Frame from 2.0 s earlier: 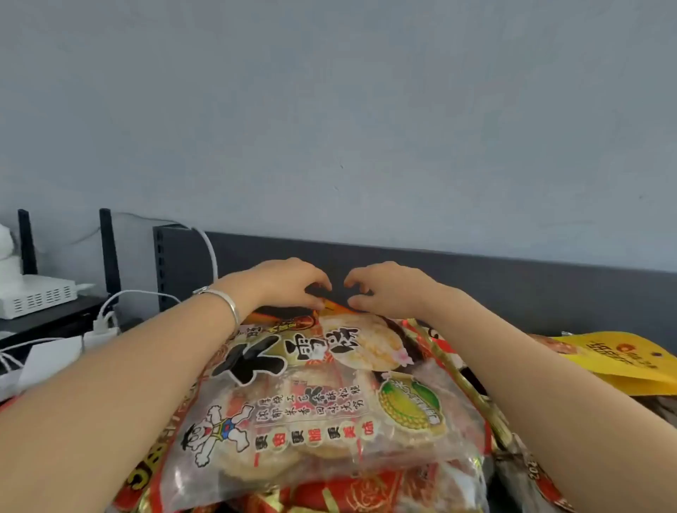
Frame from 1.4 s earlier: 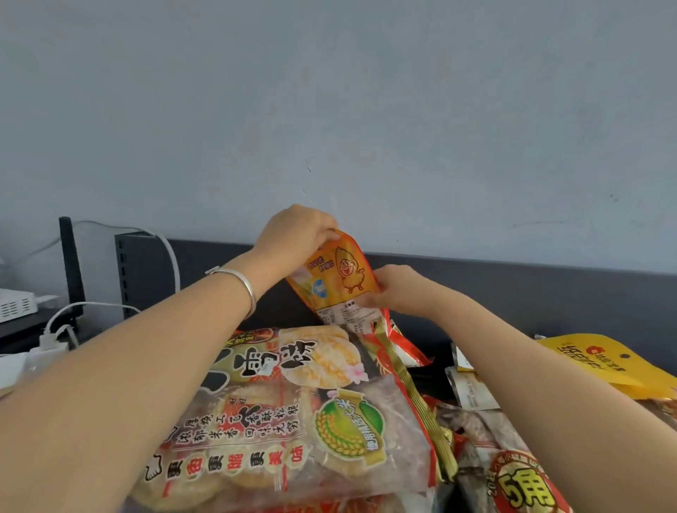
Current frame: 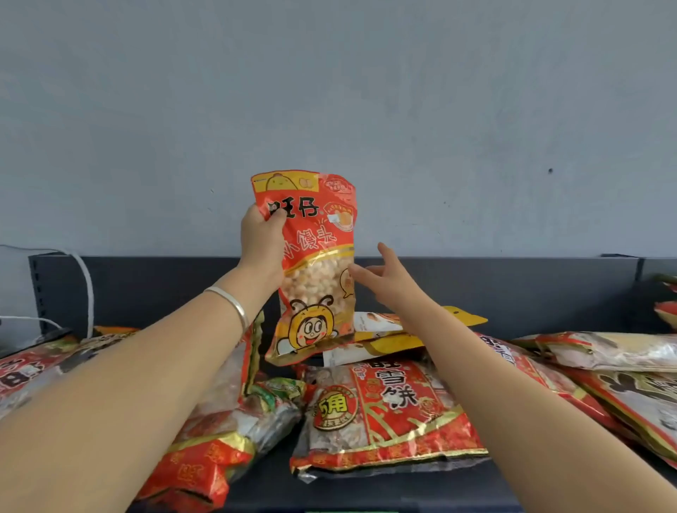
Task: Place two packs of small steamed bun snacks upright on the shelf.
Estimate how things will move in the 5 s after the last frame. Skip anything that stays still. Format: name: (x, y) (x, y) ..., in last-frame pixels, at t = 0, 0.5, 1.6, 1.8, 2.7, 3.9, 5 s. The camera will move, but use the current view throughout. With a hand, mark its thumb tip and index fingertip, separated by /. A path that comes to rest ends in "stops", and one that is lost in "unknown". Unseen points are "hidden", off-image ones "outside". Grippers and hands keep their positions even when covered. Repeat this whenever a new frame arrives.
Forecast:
red mini steamed bun pack with bee cartoon: (312, 264) (295, 257) (204, 264) (215, 256) (388, 223) (555, 256) outside
red mini steamed bun pack with cow cartoon: hidden hidden (137, 335) (143, 312) (308, 254) (464, 233) outside
left hand: (280, 206)/(286, 205) (240, 201)/(243, 206) (119, 320)/(126, 321) (112, 277)/(129, 268) (262, 179)/(263, 171) (471, 235)/(463, 244) outside
right hand: (345, 261)/(378, 240) (312, 266)/(316, 258) (206, 260)/(219, 264) (213, 253)/(233, 256) (394, 229)/(404, 230) (557, 263)/(579, 270) outside

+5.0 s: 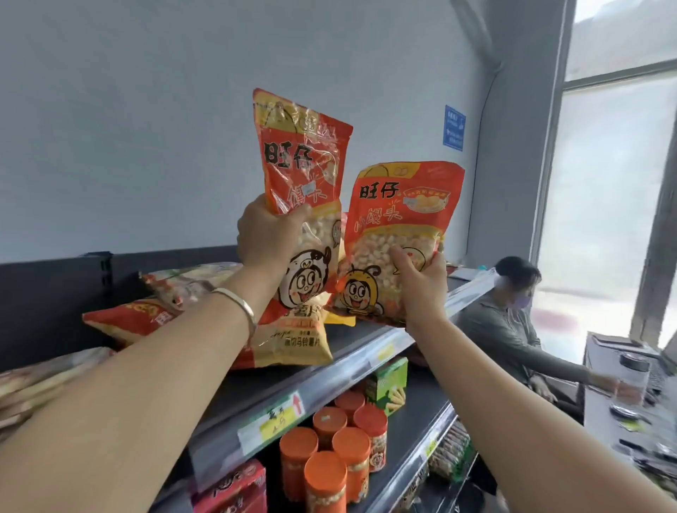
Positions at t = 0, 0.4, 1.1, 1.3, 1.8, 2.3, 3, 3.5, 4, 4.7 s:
red mini steamed bun pack with bee cartoon: (396, 241) (409, 220) (376, 215) (356, 218) (333, 231) (343, 226) (347, 229) stops
red mini steamed bun pack with cow cartoon: (301, 206) (331, 198) (324, 207) (303, 202) (288, 227) (278, 218) (233, 206) (272, 222) (261, 254) (268, 258)
yellow potato chip bag: hidden hidden hidden (323, 242) (323, 242) (323, 242) (296, 242) (329, 218) (317, 232) (321, 225)
left hand: (311, 200)/(304, 203) (339, 192)/(335, 194) (337, 195)/(331, 201) (317, 189)/(316, 192) (297, 209)/(296, 207) (286, 199)/(282, 197) (240, 188)/(241, 185) (275, 198)/(270, 204) (291, 248)/(260, 226) (284, 252)/(271, 240)
right hand: (392, 243)/(413, 247) (406, 220)/(420, 226) (379, 217)/(385, 222) (360, 220)/(365, 221) (337, 246)/(340, 241) (343, 227)/(339, 229) (333, 216)/(333, 217) (360, 197)/(363, 198) (325, 234)/(334, 193) (328, 240)/(320, 233)

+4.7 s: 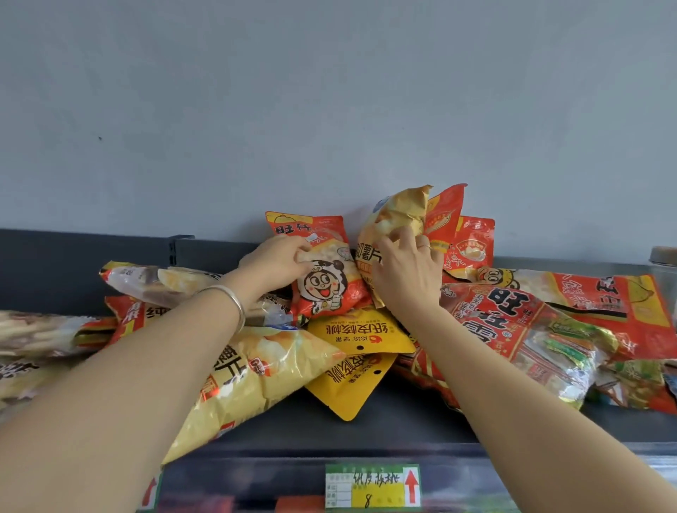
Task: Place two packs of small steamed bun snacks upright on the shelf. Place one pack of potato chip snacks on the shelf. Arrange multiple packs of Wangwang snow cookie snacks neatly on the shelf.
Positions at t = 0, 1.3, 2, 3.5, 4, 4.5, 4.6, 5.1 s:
yellow potato chip bag: (391, 233) (387, 247) stops
clear bag of large snow cookies: (190, 291) (182, 262) (182, 249) outside outside stops
red Wangwang snow cookie bag: (508, 338) (508, 338) (508, 338) (508, 338) (508, 338) (505, 354) (514, 354) (512, 343)
left hand: (313, 262)/(311, 245) (128, 242)/(158, 222) (131, 269)/(155, 250) (40, 267)/(58, 263) (272, 261)/(281, 259) (488, 354)/(484, 316) (499, 370)/(491, 327) (492, 339)/(480, 304)
right hand: (384, 257)/(381, 244) (268, 212)/(272, 235) (185, 250)/(233, 252) (68, 274)/(84, 266) (325, 268)/(329, 270) (561, 357)/(574, 332) (556, 359)/(594, 345) (520, 333)/(570, 330)

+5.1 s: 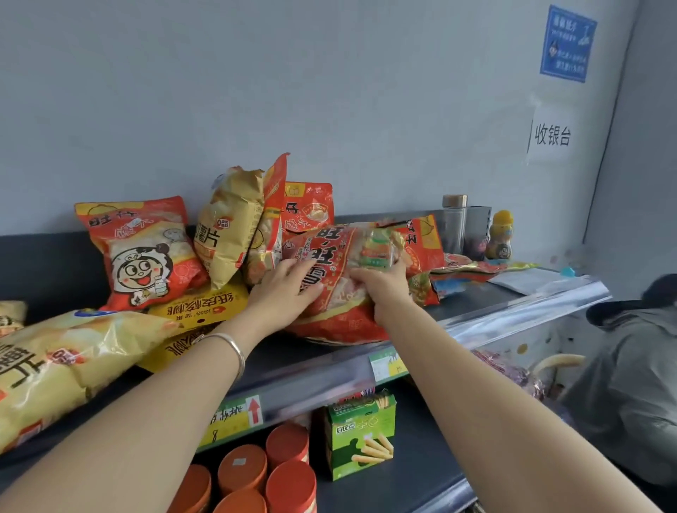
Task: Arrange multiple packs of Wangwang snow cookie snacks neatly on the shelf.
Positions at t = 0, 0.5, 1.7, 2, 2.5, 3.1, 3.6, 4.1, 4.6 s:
yellow potato chip bag: (230, 223) (258, 248) (274, 293) (297, 315) (312, 318) (312, 318) hidden hidden hidden
red Wangwang snow cookie bag: (338, 280) (386, 250) (442, 233) (448, 237) (439, 231) outside hidden hidden hidden
left hand: (321, 280)/(314, 255) (326, 263)/(319, 242) (326, 270)/(323, 248) (330, 275)/(330, 270) (347, 216)/(340, 215) outside unknown
right hand: (342, 271)/(381, 263) (433, 236)/(461, 209) (502, 238)/(534, 214) (508, 242)/(541, 217) (491, 236)/(515, 215) (181, 214)/(210, 193) outside unknown

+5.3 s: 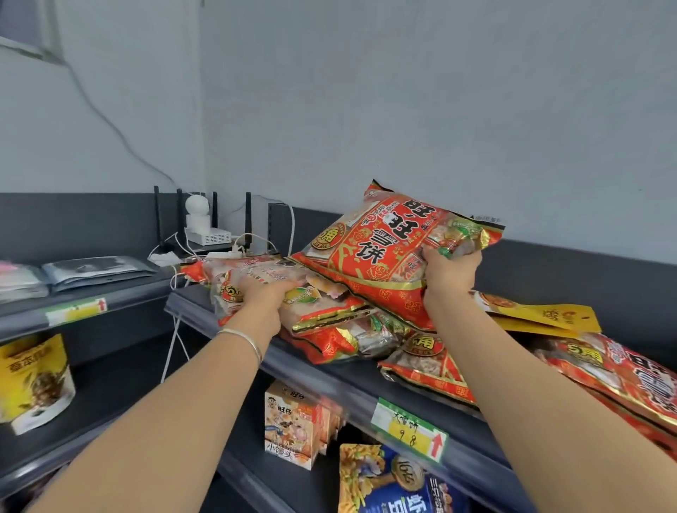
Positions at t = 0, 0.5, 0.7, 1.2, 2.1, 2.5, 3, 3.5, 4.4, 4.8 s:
red Wangwang snow cookie bag: (391, 250) (464, 232) (569, 223) outside outside outside outside (517, 243) (341, 218) (315, 231)
clear bag of large snow cookies: (296, 294) (331, 260) (395, 259) (652, 288) (655, 321) outside (538, 287) stops
left hand: (305, 281)/(262, 280) (342, 252)/(290, 239) (411, 246)/(354, 235) (669, 279)/(581, 260) (641, 317)/(619, 302) (648, 330)/(613, 306) (615, 274)/(578, 253) (423, 242)/(410, 241) (337, 230)/(331, 233) (328, 258)/(312, 245)
right hand: (426, 247)/(470, 252) (483, 232)/(530, 241) (580, 221)/(634, 229) outside outside outside outside (534, 235)/(578, 228) (386, 229)/(416, 207) (372, 260)/(401, 235)

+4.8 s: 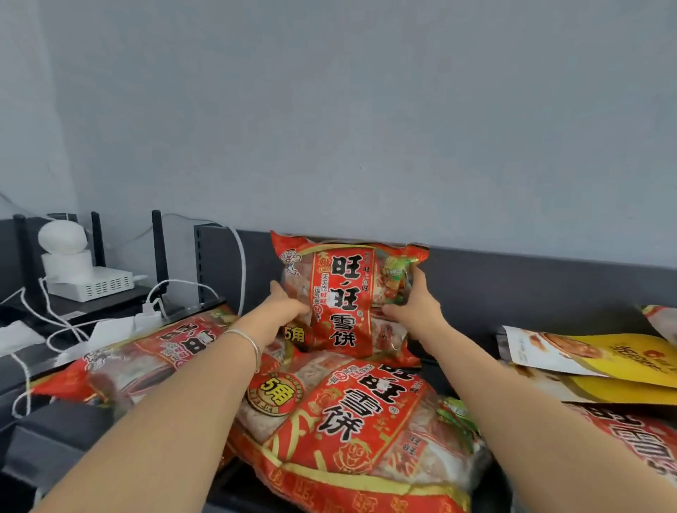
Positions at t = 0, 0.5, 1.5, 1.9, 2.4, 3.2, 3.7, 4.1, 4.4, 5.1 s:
red Wangwang snow cookie bag: (347, 298) (329, 297) (284, 286) stops
red Wangwang snow cookie bag: (360, 428) (360, 428) (352, 424) (353, 404) (364, 364) (371, 328) (379, 338) (387, 342) (389, 341) (397, 339)
red Wangwang snow cookie bag: (153, 360) (153, 360) (153, 360) (153, 360) (153, 360) (153, 360) (183, 382) (185, 382) (191, 375) (211, 303)
left hand: (311, 306)/(278, 285) (301, 288)/(269, 263) (317, 359)/(314, 346) (332, 327)/(320, 338) (327, 314)/(324, 314) (282, 322)/(272, 314) (250, 363)/(244, 330) (206, 369)/(166, 333) (198, 356)/(131, 389) (202, 311)/(138, 249)
right hand: (382, 303)/(411, 262) (393, 310)/(429, 287) (376, 375)/(393, 385) (388, 305)/(390, 313) (424, 291)/(494, 286) (413, 312)/(445, 324) (428, 323)/(466, 334) (433, 331)/(477, 341) (433, 334)/(477, 343) (443, 317)/(481, 313)

